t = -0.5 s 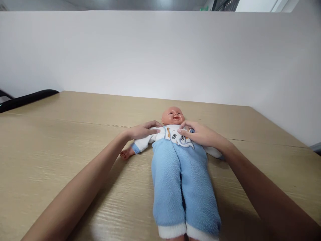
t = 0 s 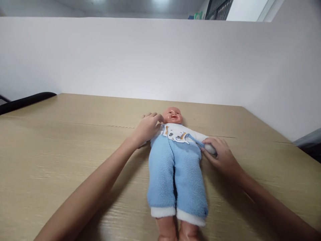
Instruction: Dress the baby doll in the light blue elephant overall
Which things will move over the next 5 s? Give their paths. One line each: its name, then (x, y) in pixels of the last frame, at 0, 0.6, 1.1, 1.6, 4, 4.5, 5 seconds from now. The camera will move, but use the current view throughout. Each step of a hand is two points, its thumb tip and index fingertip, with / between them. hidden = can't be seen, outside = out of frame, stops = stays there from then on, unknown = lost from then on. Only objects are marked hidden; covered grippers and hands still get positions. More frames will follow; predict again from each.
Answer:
left hand: (162, 124)/(164, 123) (195, 135)/(193, 133) (199, 135)/(199, 133) (200, 138)/(200, 132) (192, 129)/(191, 126) (186, 123)/(187, 120) (186, 126)/(187, 124)
right hand: (203, 149)/(202, 145) (215, 155)/(215, 142) (206, 129)/(209, 121) (199, 140)/(196, 133) unknown

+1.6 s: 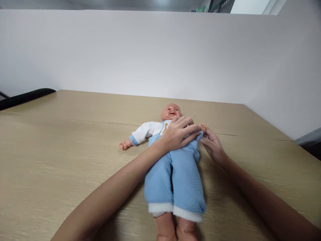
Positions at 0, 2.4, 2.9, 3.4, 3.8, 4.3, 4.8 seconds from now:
left hand: (200, 135)/(200, 130) (192, 126)/(191, 123) (186, 120)/(187, 117) (186, 124)/(187, 121) (188, 122)/(185, 123) (184, 125)/(186, 123) (156, 139)/(157, 135)

